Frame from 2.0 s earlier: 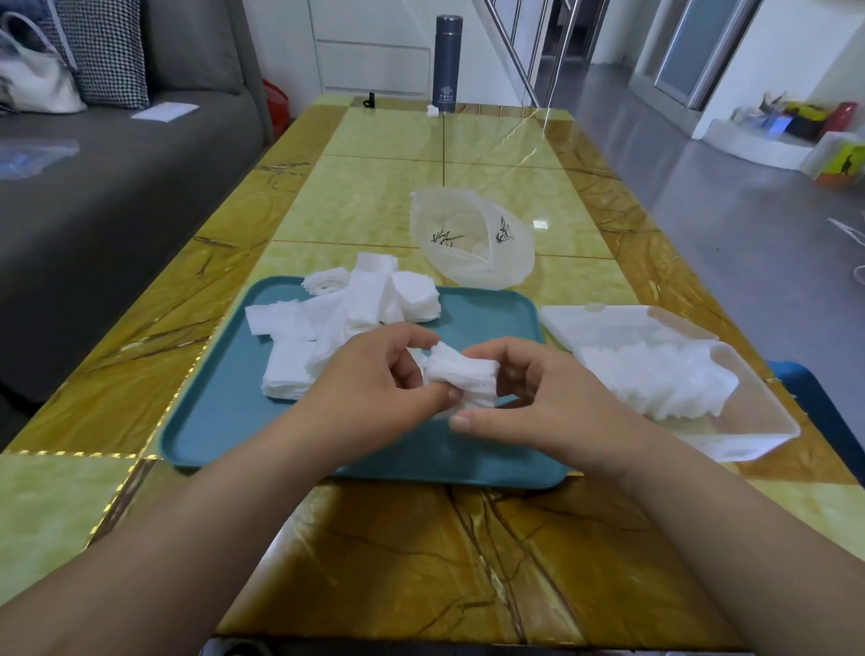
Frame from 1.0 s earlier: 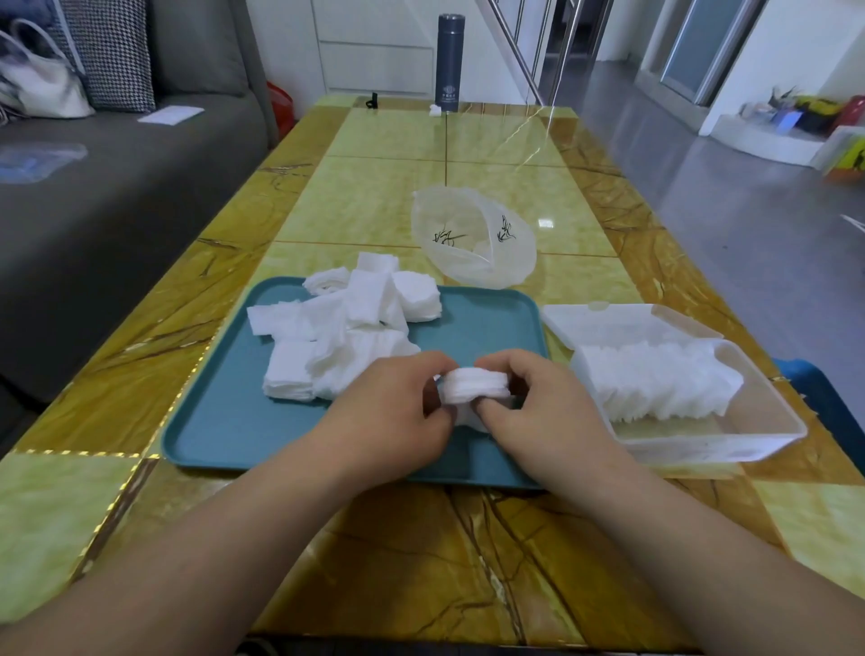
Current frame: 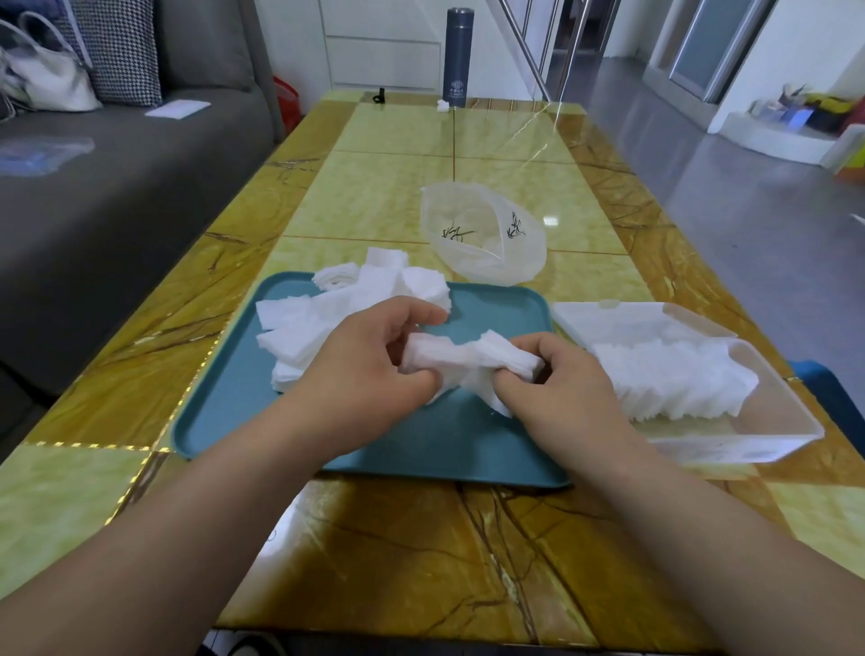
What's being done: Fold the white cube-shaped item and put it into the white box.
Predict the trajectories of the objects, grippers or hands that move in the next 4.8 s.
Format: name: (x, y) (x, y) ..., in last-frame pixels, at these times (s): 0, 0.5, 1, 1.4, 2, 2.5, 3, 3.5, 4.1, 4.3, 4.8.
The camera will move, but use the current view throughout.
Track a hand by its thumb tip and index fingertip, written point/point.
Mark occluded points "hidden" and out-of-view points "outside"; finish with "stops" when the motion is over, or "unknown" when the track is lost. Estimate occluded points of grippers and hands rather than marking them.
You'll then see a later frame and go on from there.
stack of white cotton pads: (497, 365) (478, 365) (469, 367) (468, 365) (479, 370) (491, 358) (476, 365) (481, 384) (481, 383) (475, 382) (488, 376)
small wad of white cotton pads: (435, 360) (464, 376) hidden hidden hidden hidden hidden hidden hidden hidden hidden
left hand: (434, 373)/(446, 320) (452, 383)/(456, 361) (450, 376)/(449, 363) (450, 366)/(452, 359) (443, 352)/(462, 365) (435, 331)/(449, 341) (457, 368)/(454, 365) (470, 398)/(459, 349) (480, 404)/(469, 391) (468, 401)/(466, 389) (420, 362)/(419, 332)
right hand: (501, 374)/(498, 359) (487, 378)/(482, 344) (478, 390)/(473, 339) (454, 403)/(474, 339) (490, 375)/(488, 338) (501, 361)/(505, 331) (495, 371)/(493, 332) (496, 401)/(483, 344) (501, 404)/(506, 334) (497, 415)/(510, 332) (495, 392)/(497, 368)

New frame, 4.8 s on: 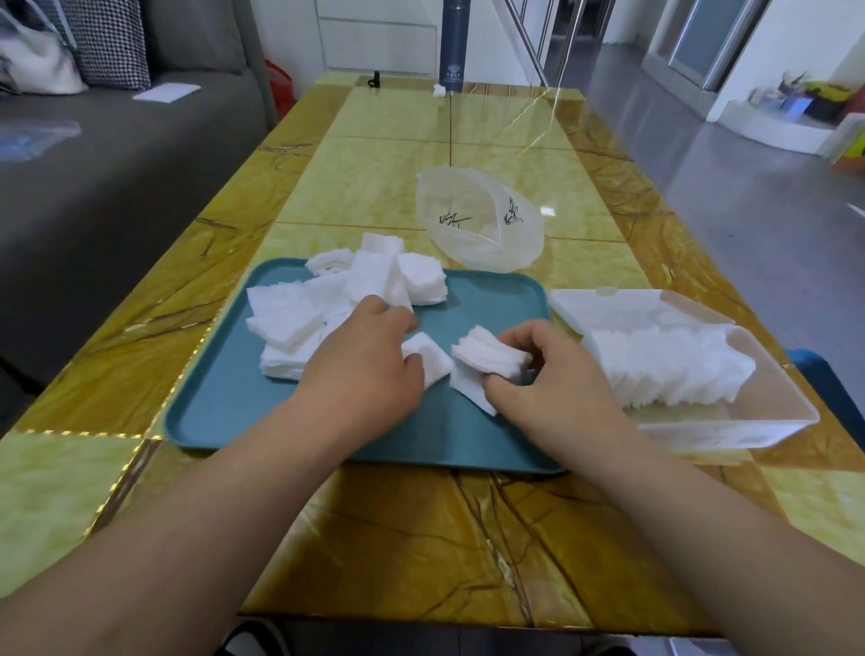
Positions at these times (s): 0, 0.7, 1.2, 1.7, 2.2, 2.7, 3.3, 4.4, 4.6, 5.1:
stack of white cotton pads: (485, 363) (495, 361) (483, 349) (471, 369) (467, 377) (466, 366) (484, 350) outside outside (817, 344)
small wad of white cotton pads: (427, 358) (433, 380) (470, 391) (461, 385) hidden hidden hidden hidden hidden hidden
left hand: (416, 349)/(416, 318) (441, 392)/(421, 371) (459, 394)/(461, 388) (456, 389)/(445, 378) (464, 403)/(454, 356) (475, 399)/(456, 378) (481, 376)/(475, 348) (754, 378)/(752, 374) (739, 382)/(713, 377) (720, 386)/(694, 396)
right hand: (492, 378)/(495, 354) (501, 370)/(505, 345) (482, 377)/(487, 345) (478, 381)/(471, 351) (495, 397)/(470, 362) (489, 392)/(489, 317) (492, 373)/(498, 300) (834, 321)/(858, 329) (811, 327)/(831, 342) (748, 345)/(778, 331)

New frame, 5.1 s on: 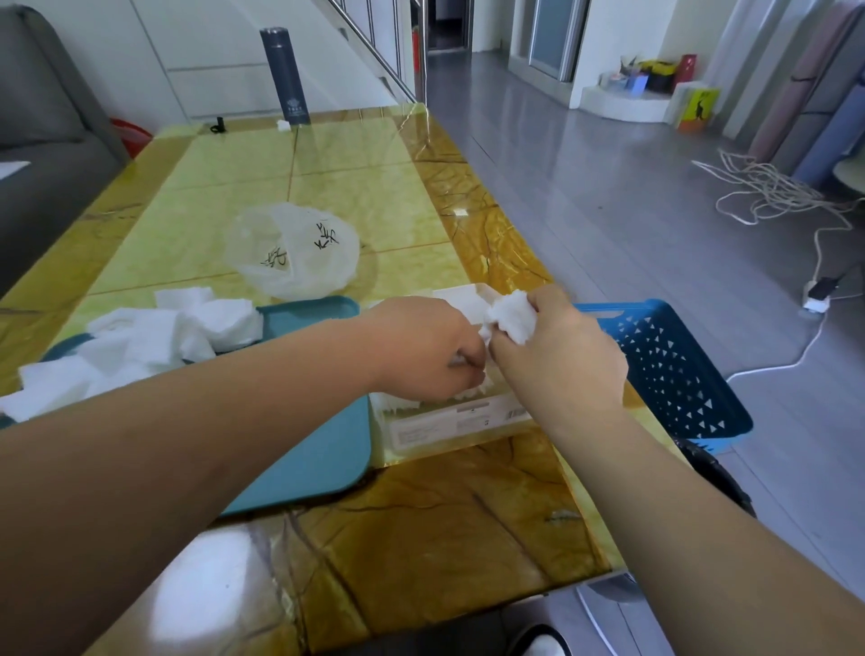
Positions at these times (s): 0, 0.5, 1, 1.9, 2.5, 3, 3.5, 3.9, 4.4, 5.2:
stack of white cotton pads: (512, 317) (495, 323) (496, 329) (473, 351) (485, 351) (495, 351) stops
pile of white cotton pads: (128, 352) (128, 352) (128, 352) (128, 352) (128, 352) (128, 352) (135, 378) (157, 376) (206, 406) (125, 365)
left hand: (486, 367)/(479, 380) (468, 346)/(472, 364) (464, 343)/(467, 357) (433, 377)/(446, 386) (438, 378)/(441, 383) (236, 388)/(252, 392) (128, 395)/(115, 307) (136, 395)/(156, 335) (202, 405)/(207, 349) (217, 472)/(225, 438)
right hand: (499, 324)/(528, 305) (497, 342)/(506, 340) (489, 349)/(505, 320) (502, 347)/(475, 317) (461, 337)/(477, 318) (253, 353)/(263, 311) (98, 310)/(134, 263) (171, 310)/(170, 310) (233, 338)/(236, 312) (263, 419)/(240, 425)

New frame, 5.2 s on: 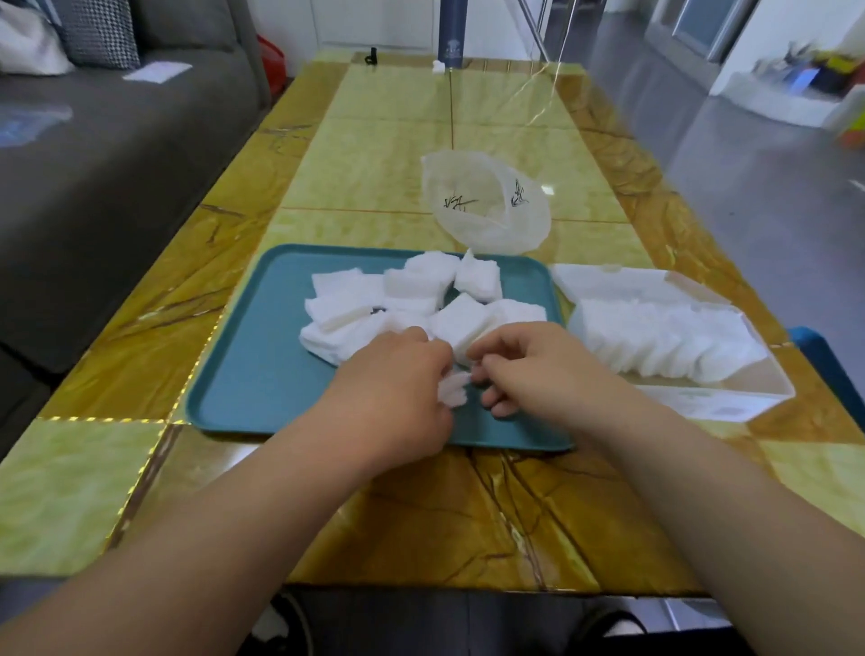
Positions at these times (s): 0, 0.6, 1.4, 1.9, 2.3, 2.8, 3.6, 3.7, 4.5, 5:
folded white cotton pads: (453, 387) (463, 354) (479, 323) (471, 312) (471, 323) (469, 336) (472, 337) (469, 336) (473, 342) (478, 344)
left hand: (447, 403)/(447, 373) (459, 355)/(467, 332) (451, 329)/(454, 335) (446, 318)/(450, 322) (445, 304)/(470, 316) (447, 313)/(460, 309) (462, 323)/(462, 319) (454, 320)/(456, 316) (463, 351)/(465, 314) (470, 339)/(473, 316)
right hand: (489, 364)/(468, 364) (468, 346)/(464, 348) (518, 340)/(492, 298) (504, 343)/(506, 311) (501, 354)/(501, 302) (514, 366)/(504, 301) (512, 347)/(515, 368) (513, 349)/(518, 369) (501, 341)/(516, 359) (507, 346)/(520, 360)

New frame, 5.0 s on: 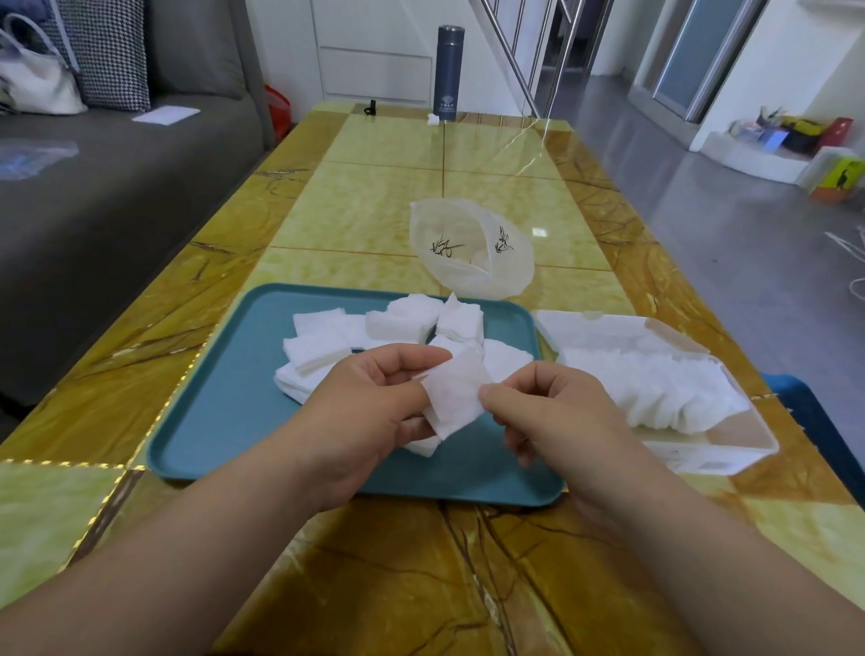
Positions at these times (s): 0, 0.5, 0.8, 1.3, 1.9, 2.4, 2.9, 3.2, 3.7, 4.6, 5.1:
folded white cotton pads: (454, 392) (457, 399) (461, 422) (481, 408) (485, 400) (464, 394) (460, 415) (464, 413) (460, 404) (455, 388) (445, 413)
small wad of white cotton pads: (423, 445) (423, 445) (424, 436) (424, 424) (422, 409) (445, 423) (452, 426) (457, 422) (457, 413) hidden hidden
left hand: (446, 388)/(451, 363) (450, 378)/(447, 368) (449, 418)/(457, 381) (434, 420)/(413, 385) (425, 405)/(428, 394) (437, 418)/(434, 396) (446, 413)/(429, 378) (438, 398)/(436, 395) (434, 394)/(428, 363) (433, 379)/(429, 383) (432, 424)/(428, 419)
right hand: (483, 395)/(497, 409) (482, 395)/(483, 360) (464, 409)/(460, 387) (497, 411)/(479, 378) (492, 401)/(474, 389) (472, 404)/(444, 389) (467, 399)/(443, 397) (478, 393)/(455, 377) (483, 382)/(457, 377) (487, 362)/(453, 363) (466, 416)/(461, 384)

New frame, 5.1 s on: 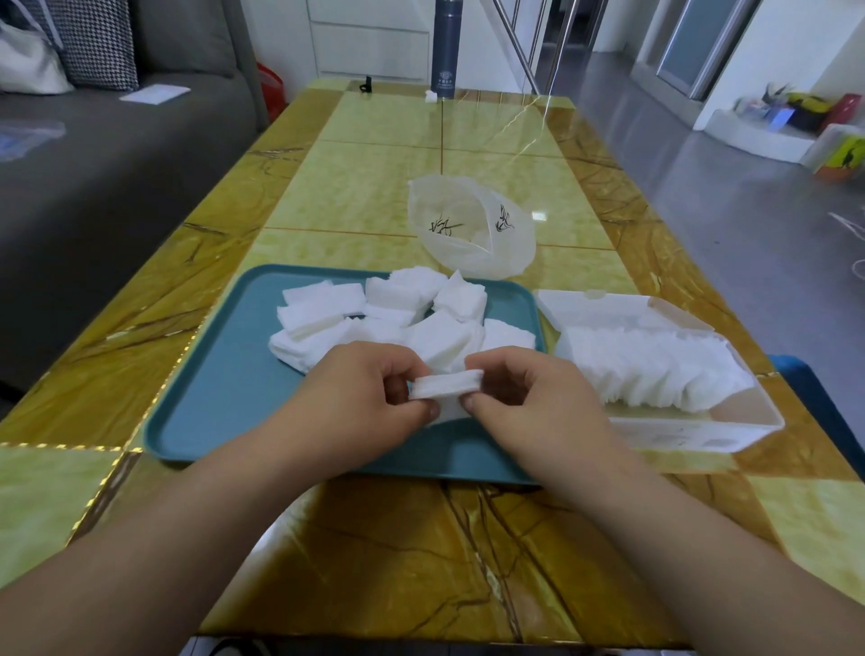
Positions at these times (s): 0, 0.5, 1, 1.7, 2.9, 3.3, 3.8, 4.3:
folded white cotton pads: (446, 392) (438, 390) (435, 396) (495, 370) (494, 357) (498, 353) (470, 372) (459, 365)
small wad of white cotton pads: (442, 338) (442, 338) (442, 338) (458, 338) (433, 356) (445, 351) (465, 388) hidden
left hand: (433, 404)/(429, 399) (439, 411)/(427, 402) (437, 406)/(419, 405) (452, 375)/(451, 309) (430, 326)/(440, 337) (423, 352)/(431, 329) (444, 386)/(445, 364) (445, 376)/(432, 345)
right hand: (468, 396)/(462, 363) (464, 402)/(466, 356) (460, 403)/(461, 358) (499, 377)/(509, 371) (482, 361)/(488, 363) (491, 355)/(493, 354) (480, 380)/(465, 360) (456, 394)/(457, 365)

